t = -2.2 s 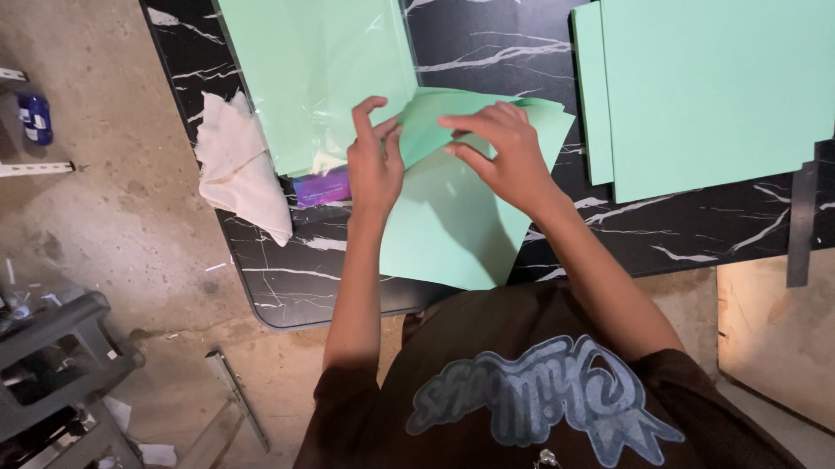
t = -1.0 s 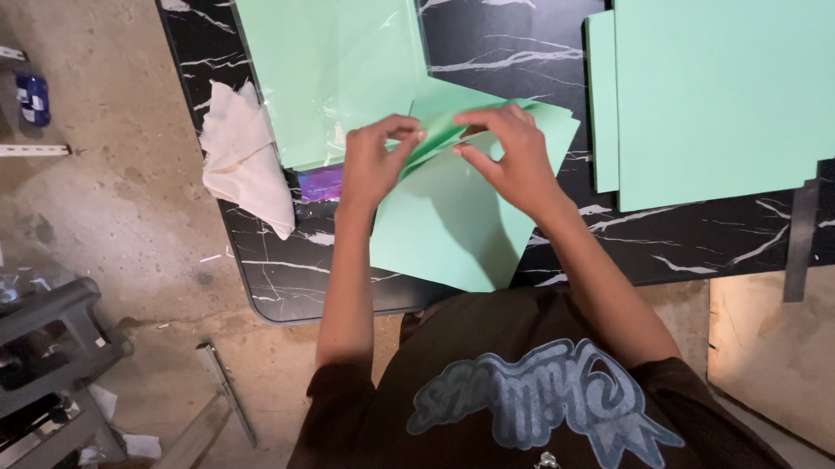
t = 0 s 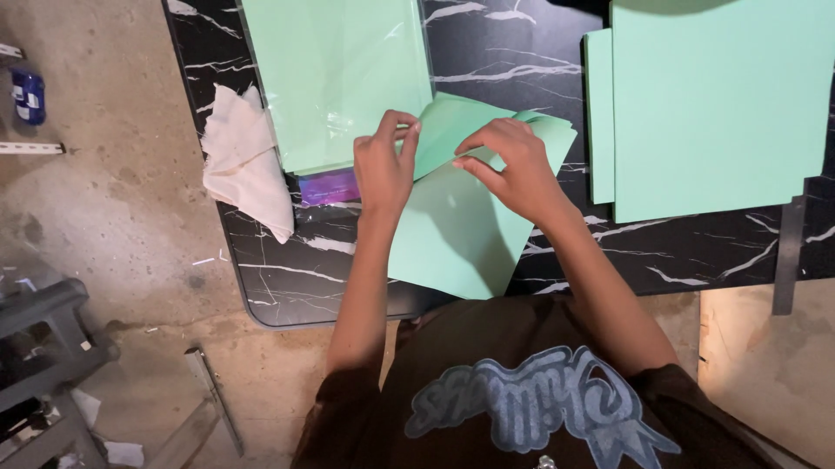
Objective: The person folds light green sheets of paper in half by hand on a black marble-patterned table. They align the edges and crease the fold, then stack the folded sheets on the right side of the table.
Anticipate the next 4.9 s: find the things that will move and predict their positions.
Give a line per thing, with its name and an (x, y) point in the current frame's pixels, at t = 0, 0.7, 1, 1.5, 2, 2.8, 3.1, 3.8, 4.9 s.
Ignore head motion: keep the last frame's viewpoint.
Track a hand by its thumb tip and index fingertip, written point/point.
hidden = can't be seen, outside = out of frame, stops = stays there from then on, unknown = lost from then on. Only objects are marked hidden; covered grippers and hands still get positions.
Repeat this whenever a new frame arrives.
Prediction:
left hand: (418, 125)/(411, 122) (434, 137)/(420, 128) (418, 137)/(416, 130) (417, 147)/(415, 114) (428, 153)/(421, 129) (429, 159)/(427, 148) (434, 127)/(413, 98) (427, 161)/(434, 144) (425, 132)/(430, 116)
right hand: (458, 163)/(470, 151) (459, 172)/(466, 163) (460, 160)/(460, 134) (443, 146)/(440, 105) (456, 156)/(465, 146) (459, 164)/(467, 154) (456, 179)/(461, 169) (453, 166)/(461, 147) (482, 158)/(499, 147)

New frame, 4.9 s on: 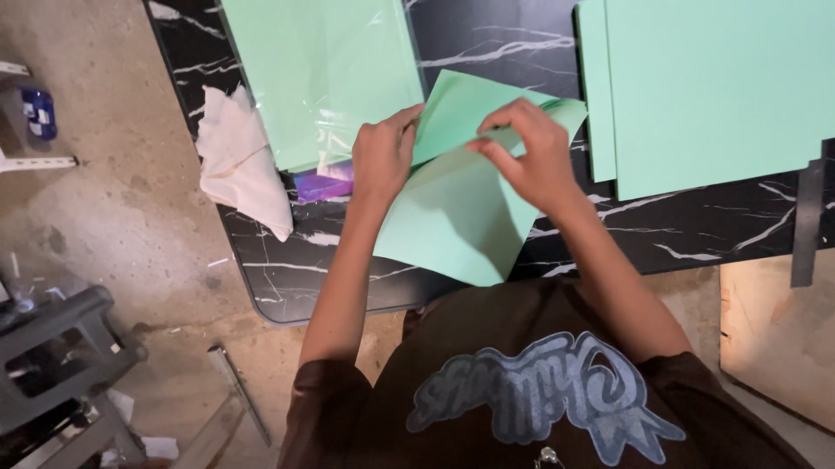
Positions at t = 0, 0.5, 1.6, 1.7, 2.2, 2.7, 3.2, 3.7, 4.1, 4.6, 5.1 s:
left hand: (414, 125)/(417, 108) (413, 159)/(425, 129) (418, 151)/(428, 126) (424, 149)/(429, 129) (422, 113)/(412, 113) (418, 126)/(418, 118) (432, 106)/(422, 103) (416, 128)/(425, 109) (427, 140)/(434, 118) (408, 120)/(405, 79) (420, 138)/(418, 101)
right hand: (471, 148)/(487, 135) (446, 153)/(439, 135) (450, 143)/(450, 124) (460, 144)/(463, 129) (476, 177)/(467, 164) (443, 135)/(433, 96) (457, 168)/(455, 154) (447, 150)/(448, 88) (459, 161)/(461, 148) (466, 156)/(466, 141) (453, 134)/(459, 116)

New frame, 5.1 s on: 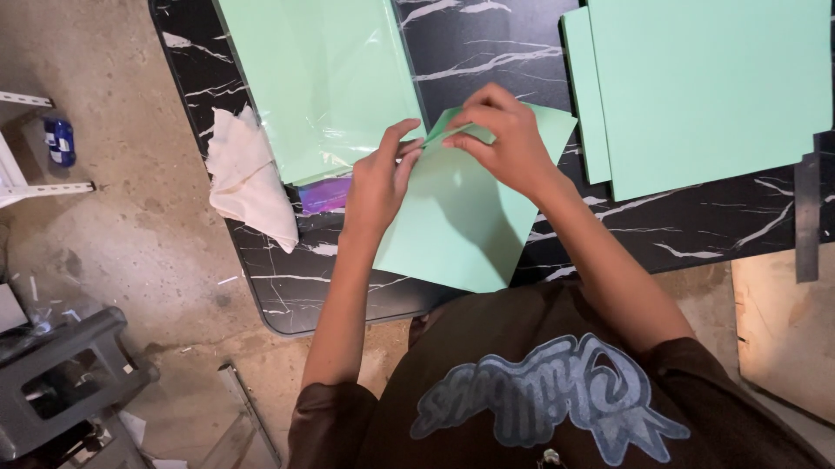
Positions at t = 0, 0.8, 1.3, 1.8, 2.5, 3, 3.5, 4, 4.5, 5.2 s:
bunch of light green paper sheets: (463, 195) (462, 202) (457, 198) (461, 205) (475, 203) (464, 237) (472, 215) (481, 244) (500, 198) (510, 184)
left hand: (414, 153)/(411, 118) (413, 155)/(412, 101) (421, 160)/(412, 122) (420, 203)/(415, 160) (416, 246)/(387, 181) (419, 240)/(398, 206) (393, 227)/(393, 215) (357, 227)/(354, 219) (434, 228)/(420, 210) (435, 237)/(428, 222)
right hand: (445, 147)/(450, 130) (443, 154)/(439, 112) (458, 165)/(462, 151) (462, 143)/(449, 114) (479, 132)/(489, 109) (454, 216)/(462, 188) (528, 244)/(539, 185) (597, 235)/(580, 210) (547, 224)/(553, 206) (546, 219)/(551, 222)

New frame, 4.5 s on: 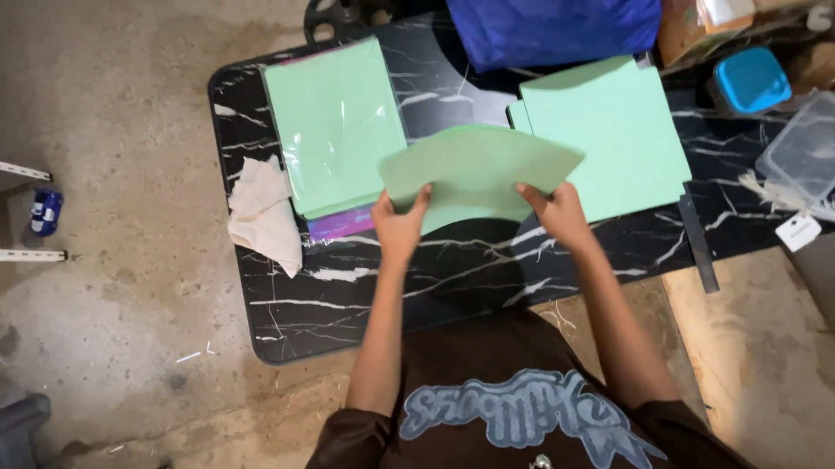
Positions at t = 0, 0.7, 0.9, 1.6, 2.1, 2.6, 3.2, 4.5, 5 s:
bunch of light green paper sheets: (479, 175) (485, 167) (483, 178) (484, 143) (495, 145) (482, 124) (487, 136) (524, 122) (523, 120)
left hand: (434, 192)/(422, 183) (434, 200)/(428, 192) (435, 209)/(427, 200) (438, 168)/(393, 156) (468, 189)/(456, 177) (442, 190)/(441, 185) (457, 176)/(434, 157) (455, 127)/(455, 122) (444, 131)/(447, 123)
right hand: (513, 195)/(515, 191) (512, 199)/(515, 209) (514, 199)/(516, 199) (521, 161)/(518, 147) (534, 158)/(528, 153) (515, 172)/(517, 156) (517, 166)/(518, 147) (622, 62)/(581, 82) (615, 67)/(582, 85)

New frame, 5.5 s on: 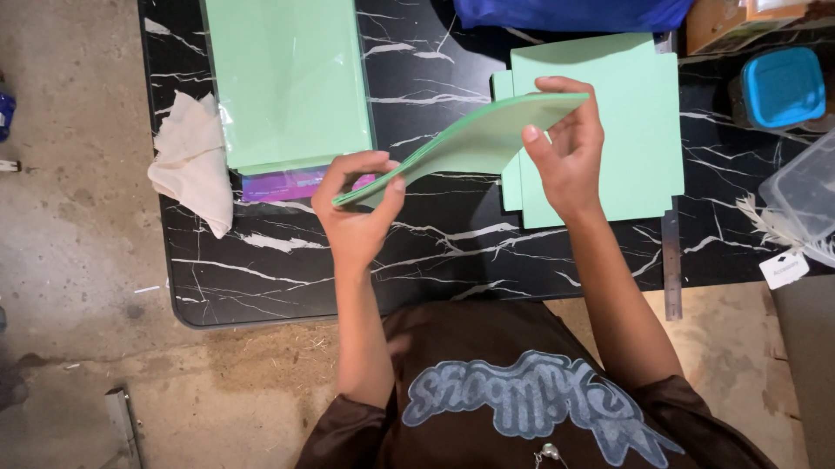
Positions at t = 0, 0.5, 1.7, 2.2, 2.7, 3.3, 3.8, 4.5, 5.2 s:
bunch of light green paper sheets: (467, 141) (462, 148) (485, 193) (515, 191) (495, 199) (471, 191) (593, 133) (578, 122) (569, 123)
left hand: (397, 178)/(378, 155) (397, 179)/(374, 155) (361, 208)/(357, 193) (430, 205)/(418, 203) (420, 213)/(415, 203) (418, 226)/(416, 222) (515, 180)/(501, 186) (501, 166)/(490, 184) (502, 149)/(492, 155)
right hand: (526, 128)/(544, 82) (527, 131)/(546, 112) (557, 187)/(554, 184) (567, 226)/(565, 220) (523, 247)/(525, 237) (511, 244)/(510, 247) (648, 164)/(669, 147) (653, 130)/(662, 123) (656, 134)/(654, 138)

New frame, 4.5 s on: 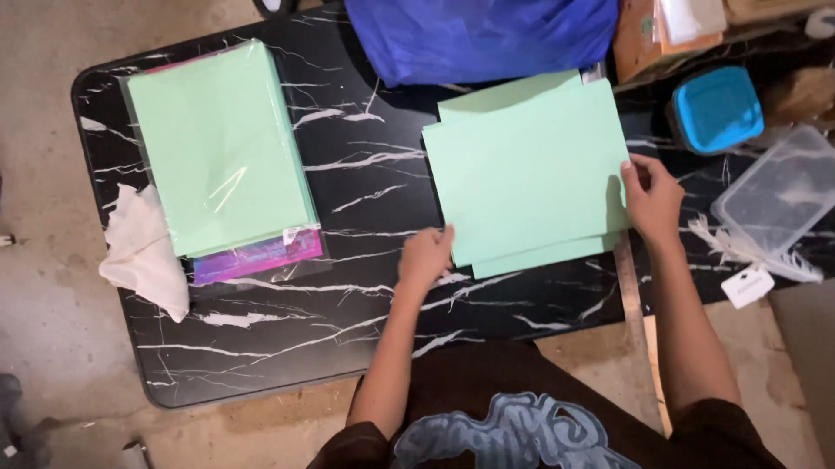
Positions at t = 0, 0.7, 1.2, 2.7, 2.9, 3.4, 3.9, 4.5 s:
left hand: (455, 227)/(449, 242) (453, 210)/(447, 212) (465, 214)/(426, 203) (451, 110)/(444, 132) (458, 110)/(447, 130) (455, 105)/(439, 122) (527, 115)/(511, 85) (576, 95)/(564, 88)
right hand: (614, 171)/(625, 159) (622, 169)/(623, 169) (626, 187)/(616, 175) (585, 100)/(589, 103) (583, 100)/(590, 104) (587, 106)/(583, 100) (558, 113)/(564, 76) (562, 269)/(546, 278)

